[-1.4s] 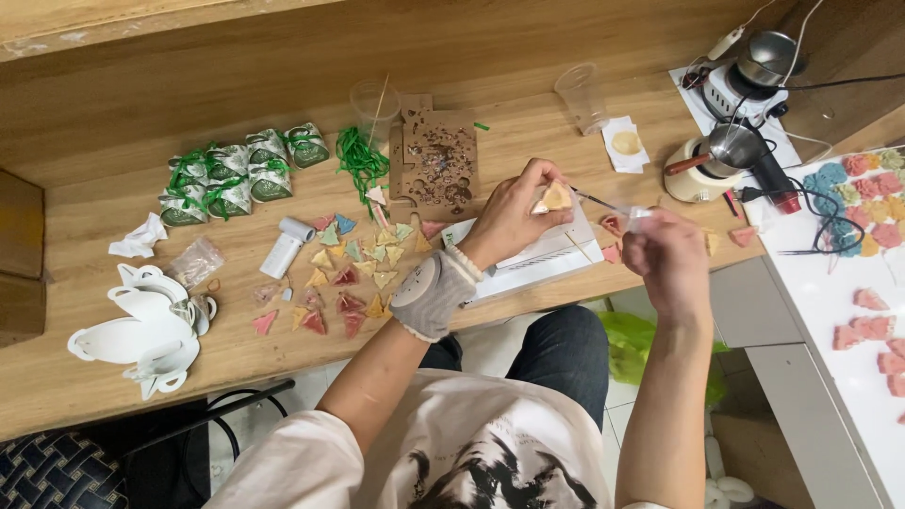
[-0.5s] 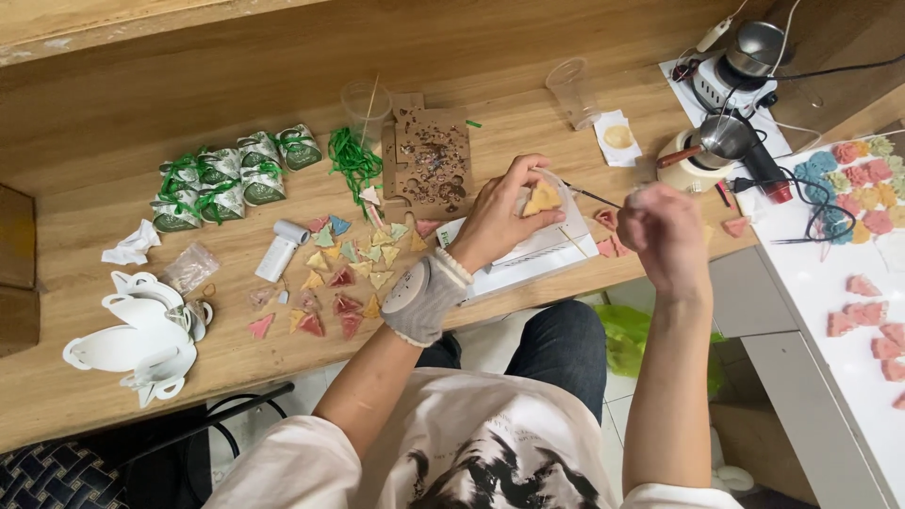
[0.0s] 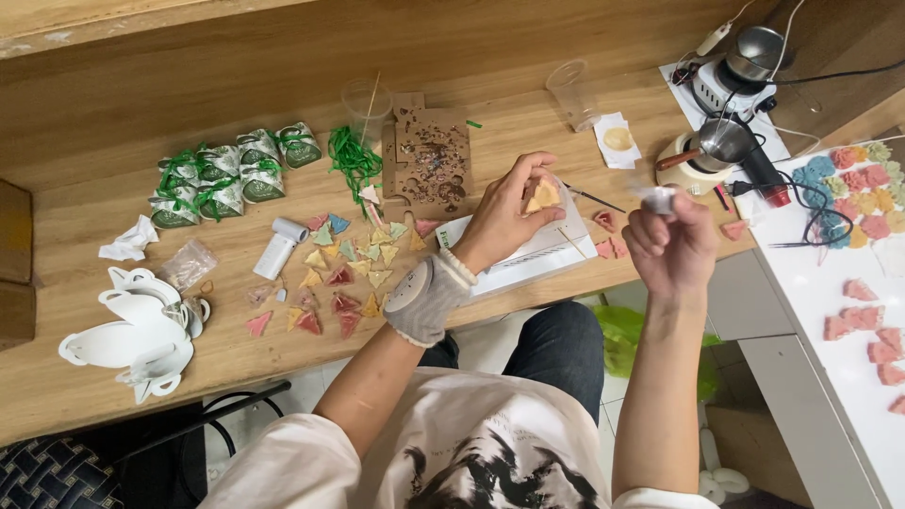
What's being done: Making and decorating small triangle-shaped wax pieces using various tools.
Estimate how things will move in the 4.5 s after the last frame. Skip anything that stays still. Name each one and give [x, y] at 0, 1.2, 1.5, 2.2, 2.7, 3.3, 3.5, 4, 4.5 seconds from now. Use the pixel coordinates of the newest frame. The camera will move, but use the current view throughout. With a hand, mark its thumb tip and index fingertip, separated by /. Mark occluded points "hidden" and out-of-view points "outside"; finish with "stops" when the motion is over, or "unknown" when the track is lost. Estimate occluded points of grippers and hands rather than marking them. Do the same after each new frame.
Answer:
yellow triangular wax piece: [542, 195] [543, 196] [548, 194] [502, 176] [460, 234] [499, 218] [506, 222] [510, 230] [519, 240]
translucent triangular silicone mold: [544, 192] [546, 193] [549, 191] [502, 174] [460, 234] [499, 218] [506, 222] [509, 230] [516, 240]
metal fork: [652, 197] [711, 180] [733, 177] [602, 202] [584, 236] [575, 227] stops
left hand: [564, 218]/[551, 161] [568, 218]/[552, 157] [571, 214]/[555, 157] [503, 174]/[512, 151] [432, 220]/[484, 220] [482, 232]/[490, 195] [495, 239]/[494, 203] [508, 243]/[485, 200] [516, 246]/[510, 217]
right hand: [670, 199]/[664, 219] [685, 197]/[676, 224] [681, 200]/[668, 218] [634, 208]/[626, 221] [600, 226]/[617, 238] [514, 240]/[525, 204] [523, 240]/[533, 211] [529, 240]/[544, 213] [538, 235]/[530, 220]

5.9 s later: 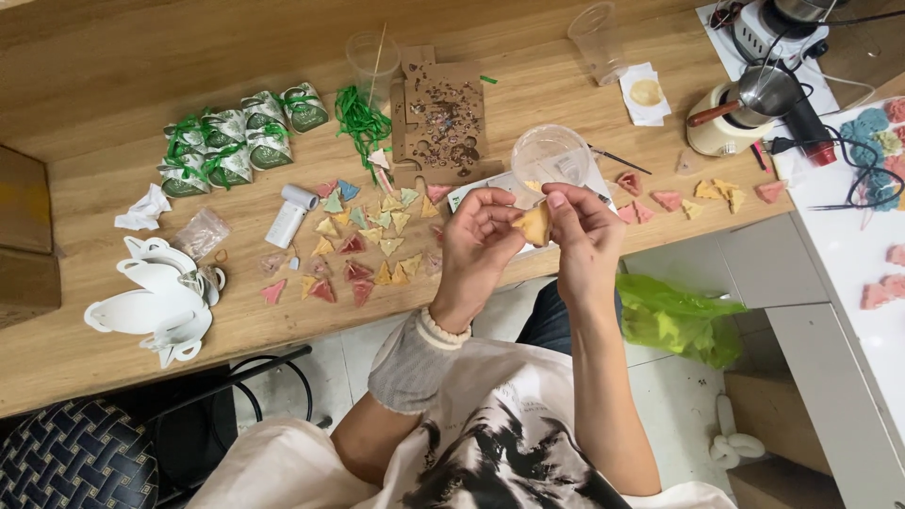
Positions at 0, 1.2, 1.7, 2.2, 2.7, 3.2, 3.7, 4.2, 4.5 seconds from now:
yellow triangular wax piece: [533, 223] [508, 196] [514, 199] [529, 190] [573, 100] [573, 146] [571, 157] [562, 159] [546, 161]
translucent triangular silicone mold: [530, 223] [510, 203] [514, 206] [525, 187] [561, 100] [514, 107] [399, 229] hidden hidden
left hand: [523, 232]/[512, 201] [503, 204]/[522, 185] [502, 204]/[521, 183] [513, 182]/[529, 155] [560, 91]/[575, 72] [512, 107]/[520, 89] [408, 234]/[405, 213] [464, 173]/[468, 161] [520, 153]/[546, 162]
right hand: [557, 195]/[547, 191] [523, 228]/[523, 224] [532, 230]/[527, 230] [555, 203]/[546, 203] [590, 110]/[577, 108] [592, 135]/[583, 143] [591, 155]/[585, 159] [581, 159]/[577, 164] [565, 166]/[563, 162]

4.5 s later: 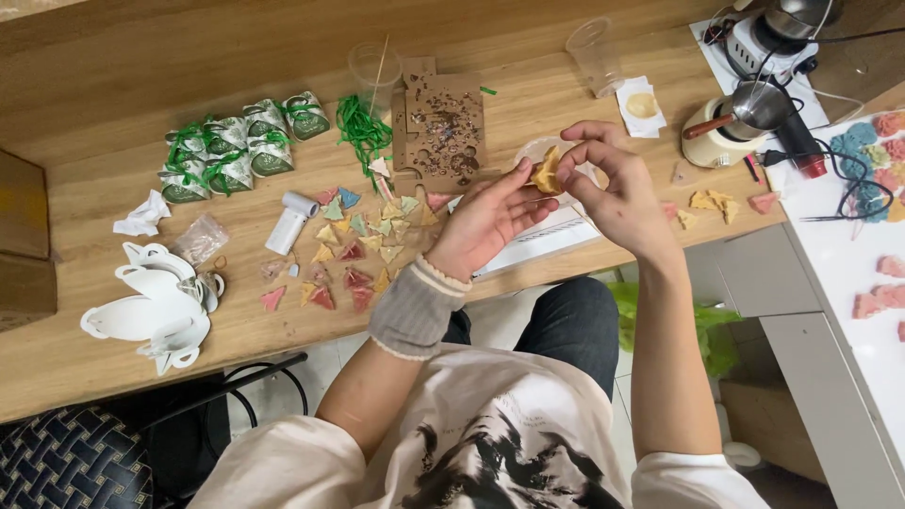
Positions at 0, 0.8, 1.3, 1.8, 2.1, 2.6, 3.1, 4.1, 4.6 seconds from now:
yellow triangular wax piece: [547, 173] [530, 168] [552, 163] [558, 165] [560, 162] [552, 152] stops
metal fork: [600, 204] [614, 195] [611, 148] [612, 144] [613, 141] [602, 146] [603, 145] [603, 163] [604, 162]
left hand: [522, 165]/[547, 174] [507, 156]/[528, 149] [543, 158]/[554, 136] [558, 176]/[561, 130] [557, 173]/[558, 126] [548, 163]/[549, 121] [548, 162]/[548, 119] [554, 168]/[545, 114] [551, 169]/[541, 111]
right hand: [566, 178]/[564, 175] [619, 193]/[629, 202] [641, 129]/[650, 128] [638, 123]/[648, 127] [642, 123]/[652, 128] [632, 128]/[641, 131] [635, 127]/[643, 133] [630, 148]/[636, 150] [632, 149]/[642, 152]

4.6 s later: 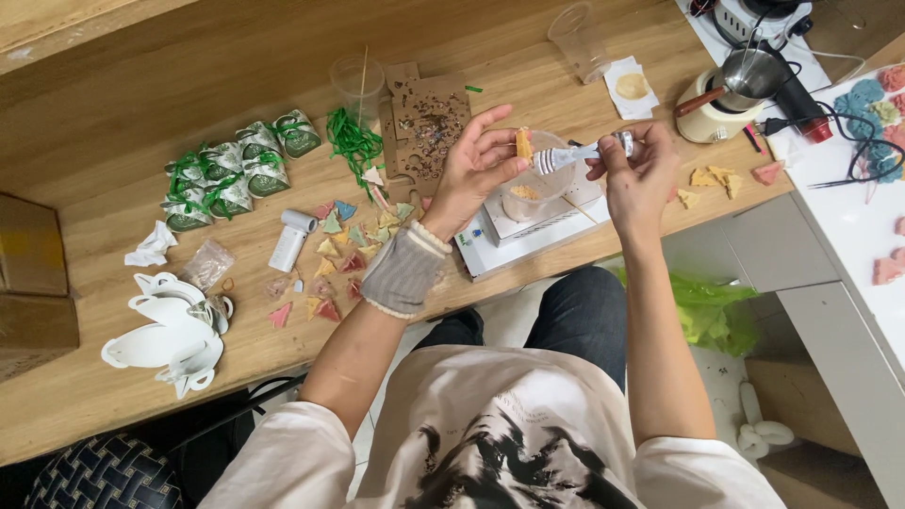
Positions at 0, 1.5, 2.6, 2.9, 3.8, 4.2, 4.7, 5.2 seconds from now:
yellow triangular wax piece: [523, 143] [521, 138] [520, 138] [520, 137] [519, 131] [531, 149] [540, 151] [540, 156]
metal fork: [580, 153] [581, 144] [581, 142] [584, 143] [577, 143] [585, 144] [593, 137] [593, 130]
left hand: [524, 166]/[509, 109] [518, 148]/[529, 129] [511, 136]/[523, 132] [511, 135]/[523, 131] [513, 136]/[516, 126] [519, 141]/[538, 130] [530, 154]/[544, 131] [538, 175]/[539, 124]
right hand: [607, 136]/[617, 138] [609, 128]/[619, 126] [616, 126]/[627, 131] [620, 127]/[631, 135] [612, 126]/[622, 133] [617, 125]/[628, 131] [622, 114]/[631, 115] [619, 108]/[629, 109]

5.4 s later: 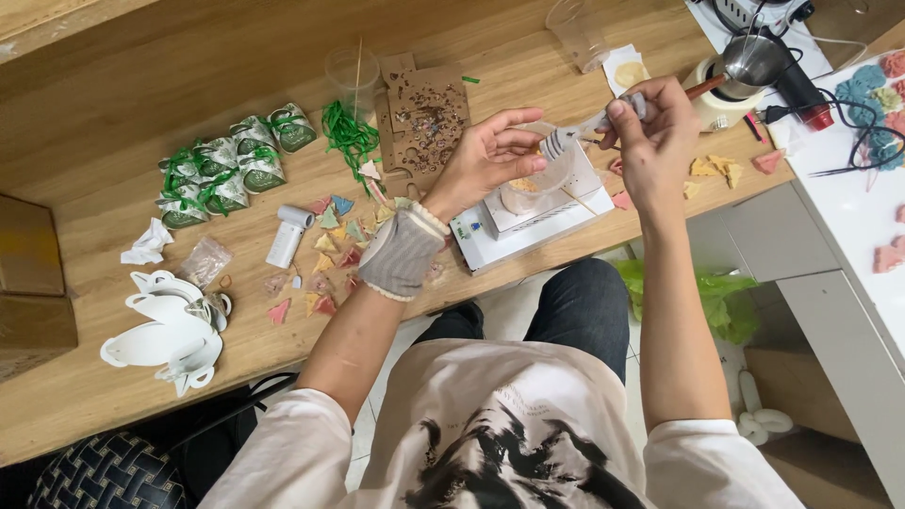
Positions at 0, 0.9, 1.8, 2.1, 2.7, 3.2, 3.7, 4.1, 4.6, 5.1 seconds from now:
yellow triangular wax piece: [542, 147] [537, 143] [524, 131] [524, 134] [531, 141] [533, 138] [543, 130] [544, 124] [537, 136] [528, 148]
metal fork: [590, 126] [606, 114] [589, 134] [591, 136] [602, 161] [589, 171] stops
thin black paintbrush: [600, 143] [600, 143] [600, 143] [600, 143] [600, 143] [600, 143] [602, 142] [613, 134] [691, 94] [632, 135]
left hand: [540, 167]/[541, 114] [524, 136]/[538, 119] [525, 146]/[520, 112] [516, 141]/[512, 110] [544, 163]/[530, 117] [546, 164]/[534, 110] [559, 154]/[548, 101] [561, 150]/[544, 96] [550, 162]/[543, 98] [541, 175]/[537, 104]
right hand: [616, 101]/[627, 102] [639, 98]/[649, 104] [622, 114]/[631, 120] [623, 120]/[632, 126] [625, 156]/[628, 160] [626, 147]/[630, 143] [612, 165]/[615, 155] [620, 154]/[626, 143] [681, 134]/[683, 109] [650, 120]/[626, 134]

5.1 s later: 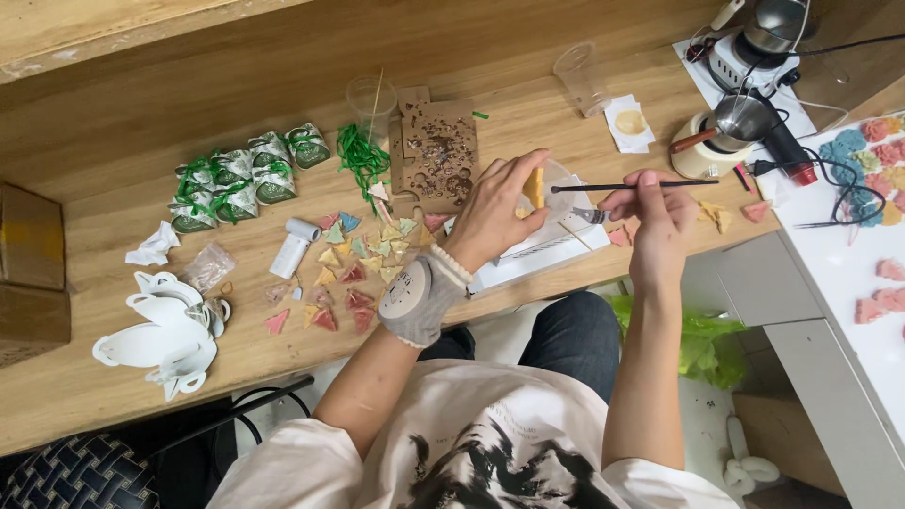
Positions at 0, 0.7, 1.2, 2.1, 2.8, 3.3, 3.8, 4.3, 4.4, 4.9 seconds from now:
yellow triangular wax piece: [534, 187] [539, 187] [535, 181] [531, 177] [538, 175] [535, 167] stops
thin black paintbrush: [633, 185] [624, 179] [625, 185] [616, 194] [594, 207] [631, 187] [619, 198] [632, 171] [627, 184] [623, 177]
left hand: [545, 213]/[546, 148] [545, 209]/[549, 164] [538, 200]/[546, 167] [523, 174]/[538, 151] [533, 155]/[528, 141] [525, 150]/[522, 125] [526, 145]/[522, 127] [522, 149]/[540, 137] [524, 155]/[542, 136] [542, 202]/[546, 140]
right hand: [649, 171]/[626, 181] [629, 182]/[610, 173] [628, 186]/[610, 183] [626, 192]/[603, 191] [597, 213]/[582, 206] [640, 189]/[618, 186] [623, 201]/[604, 195] [647, 180]/[627, 171] [641, 182]/[619, 178] [638, 174]/[617, 174]

